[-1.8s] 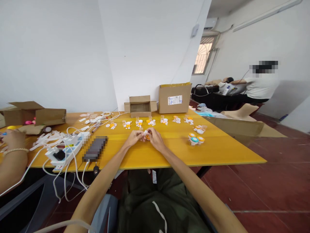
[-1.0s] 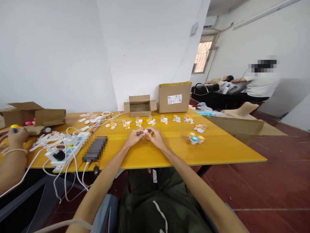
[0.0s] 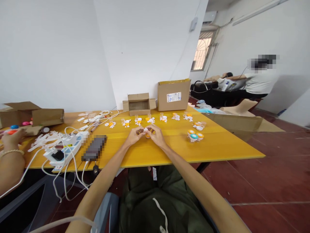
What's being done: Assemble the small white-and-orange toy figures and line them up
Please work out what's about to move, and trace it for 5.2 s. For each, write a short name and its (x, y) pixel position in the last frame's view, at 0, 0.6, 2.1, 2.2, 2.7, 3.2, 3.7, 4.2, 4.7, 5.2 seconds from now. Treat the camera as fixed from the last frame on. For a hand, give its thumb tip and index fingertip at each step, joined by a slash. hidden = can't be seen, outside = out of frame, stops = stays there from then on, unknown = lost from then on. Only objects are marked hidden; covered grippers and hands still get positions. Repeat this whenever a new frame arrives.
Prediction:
round orange toy shell: (147, 136) (147, 137) (145, 136) (145, 136) (145, 135) (146, 135) (146, 135) (146, 135) (145, 130) (146, 130)

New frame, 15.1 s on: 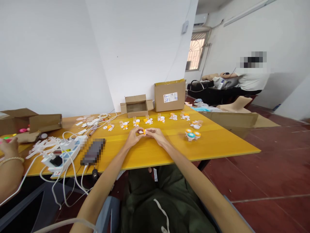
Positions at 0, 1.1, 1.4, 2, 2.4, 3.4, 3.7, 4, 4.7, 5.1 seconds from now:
left hand: (146, 135)/(145, 131) (146, 135)/(145, 131) (146, 135)/(145, 132) (145, 134)/(145, 131) (144, 138)/(144, 137) (137, 132)/(142, 130) (138, 127)/(139, 123) (143, 131)/(143, 127) (145, 134)/(147, 130) (146, 136)/(145, 129)
right hand: (144, 133)/(144, 131) (144, 133)/(144, 132) (144, 133)/(144, 133) (144, 131)/(143, 135) (144, 130)/(144, 132) (143, 137)/(141, 131) stops

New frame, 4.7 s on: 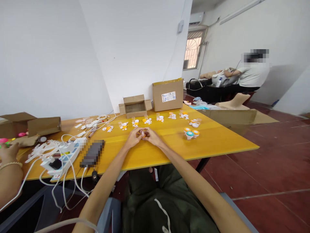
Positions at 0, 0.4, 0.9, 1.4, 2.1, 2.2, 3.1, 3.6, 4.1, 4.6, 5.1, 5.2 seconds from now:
left hand: (144, 135)/(146, 130) (145, 136)/(144, 130) (145, 138)/(144, 131) (144, 135)/(142, 131) (141, 129)/(144, 132) (141, 129)/(144, 132) (140, 129)/(142, 135) (143, 131)/(144, 131) stops
right hand: (141, 139)/(141, 132) (141, 139)/(140, 130) (142, 135)/(137, 133) (143, 131)/(143, 130) (143, 133)/(142, 132) (143, 133)/(142, 132) (142, 134)/(141, 132) (142, 131)/(142, 133) (141, 134)/(141, 131) (140, 135)/(141, 131) (140, 134)/(142, 132) (141, 133)/(143, 134)

